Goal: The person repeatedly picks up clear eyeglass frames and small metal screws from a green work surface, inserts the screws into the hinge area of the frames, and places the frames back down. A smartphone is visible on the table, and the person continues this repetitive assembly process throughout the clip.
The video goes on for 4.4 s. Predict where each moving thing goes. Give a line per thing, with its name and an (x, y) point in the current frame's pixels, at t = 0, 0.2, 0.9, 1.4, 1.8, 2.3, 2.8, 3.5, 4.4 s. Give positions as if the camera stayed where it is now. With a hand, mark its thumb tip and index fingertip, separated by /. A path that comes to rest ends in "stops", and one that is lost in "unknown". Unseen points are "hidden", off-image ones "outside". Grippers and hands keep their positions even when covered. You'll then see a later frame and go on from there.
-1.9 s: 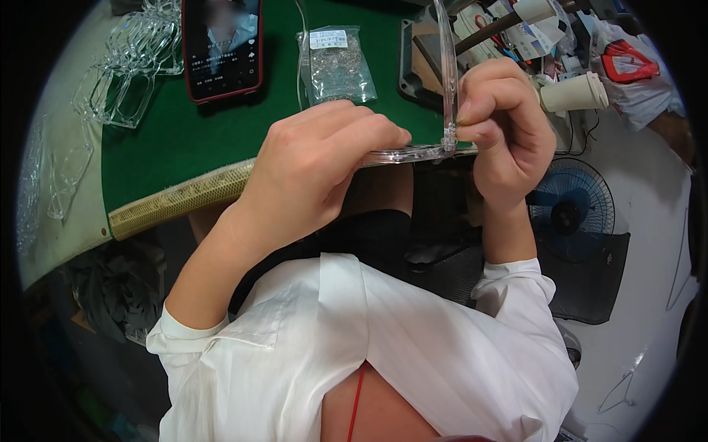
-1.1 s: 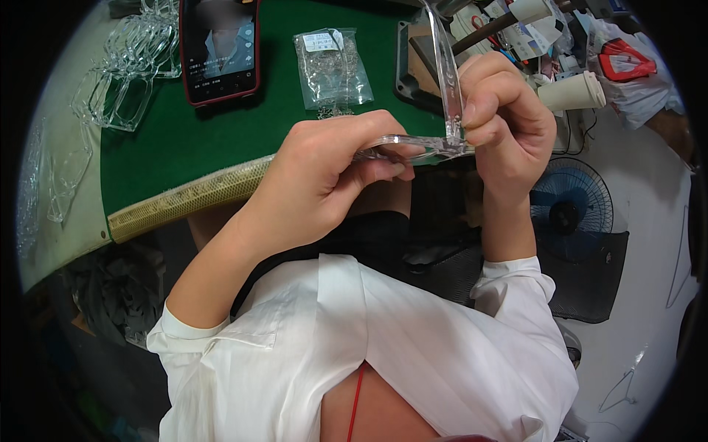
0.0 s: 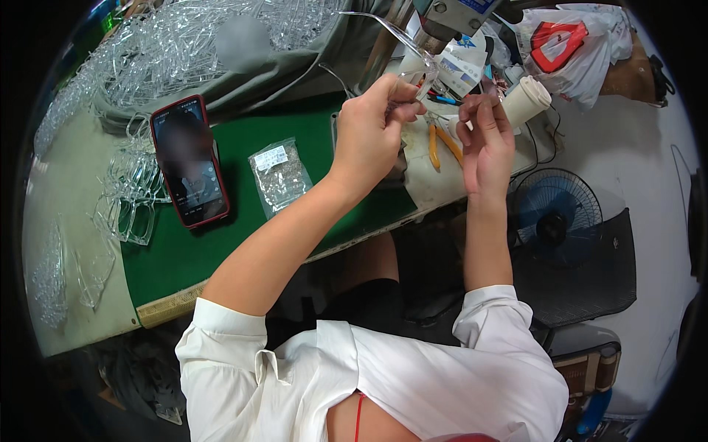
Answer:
clear plastic eyeglass frame: (414, 77) (413, 78) (409, 82) (163, 300) (171, 328) (193, 315) (196, 309) (327, 264) (328, 259)
left hand: (409, 107)/(411, 99) (408, 103)/(409, 97) (399, 102)/(400, 87) (105, 307)/(84, 261) (130, 338)/(133, 272) (187, 333)/(154, 229) (197, 334)/(167, 231) (344, 273)/(324, 204) (346, 272)/(324, 204)
right hand: (482, 101)/(480, 102) (523, 77)/(525, 72) unknown

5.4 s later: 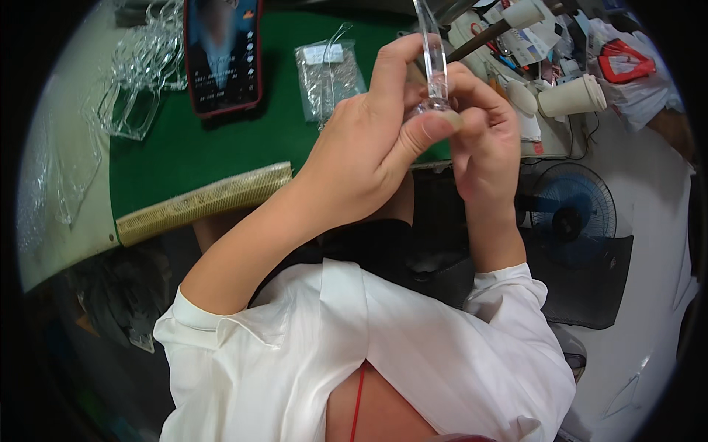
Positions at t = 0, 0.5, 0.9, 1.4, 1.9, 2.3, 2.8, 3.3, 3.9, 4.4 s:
clear plastic eyeglass frame: (429, 105) (508, 47) (510, 35) (503, 29) (81, 288) (88, 102) hidden hidden hidden hidden
clear plastic eyeglass frame: hidden hidden hidden hidden hidden hidden hidden (53, 140) (159, 152) (167, 127)
left hand: (457, 122)/(431, 52) (489, 67)/(475, 60) (503, 54)/(480, 53) (499, 57)/(484, 52) (70, 290)/(78, 274) (88, 79)/(91, 76) unknown
right hand: (466, 114)/(437, 89) (537, 39)/(521, 31) unknown

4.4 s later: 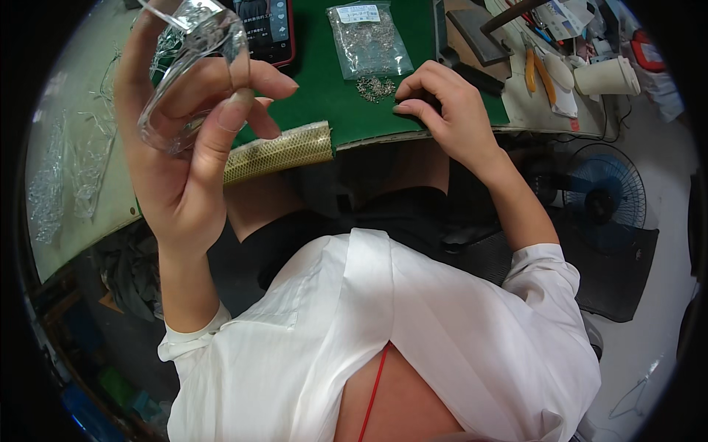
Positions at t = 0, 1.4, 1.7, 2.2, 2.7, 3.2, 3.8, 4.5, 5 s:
clear plastic eyeglass frame: (194, 77) (449, 124) (447, 119) (452, 124) (453, 128) (457, 118) (524, 21) outside outside
left hand: (237, 105)/outside (408, 136)/(428, 124) (412, 133)/(430, 122) (405, 134)/(430, 121) (404, 134)/(433, 119) (421, 133)/(443, 122) (501, 40)/(511, 30) (541, 18)/(543, 11) (552, 18)/outside
right hand: (404, 104)/(410, 97) (485, 96)/(499, 75) (491, 97)/(503, 77) (488, 100)/(501, 76) (491, 96)/(501, 78) (508, 96)/(504, 72) (583, 38)/(567, 37) unknown

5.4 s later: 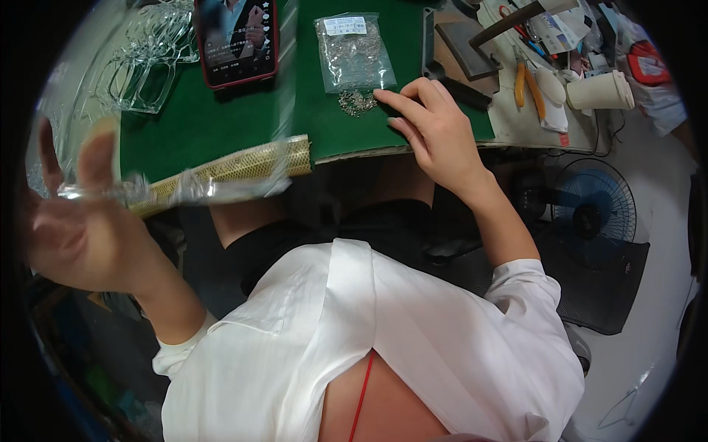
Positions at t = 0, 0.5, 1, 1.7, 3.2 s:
clear plastic eyeglass frame: (171, 190) (160, 286) (182, 243) (215, 180) (426, 145)
left hand: (74, 148)/(47, 127) (108, 297)/(130, 272) (236, 234)/(251, 157) (240, 169)/(263, 129) (394, 154)/(409, 134)
right hand: (399, 119)/(384, 103) (402, 117)/(402, 110) (404, 105)/(402, 102) (394, 108)/(400, 103) (454, 120)/(471, 101)

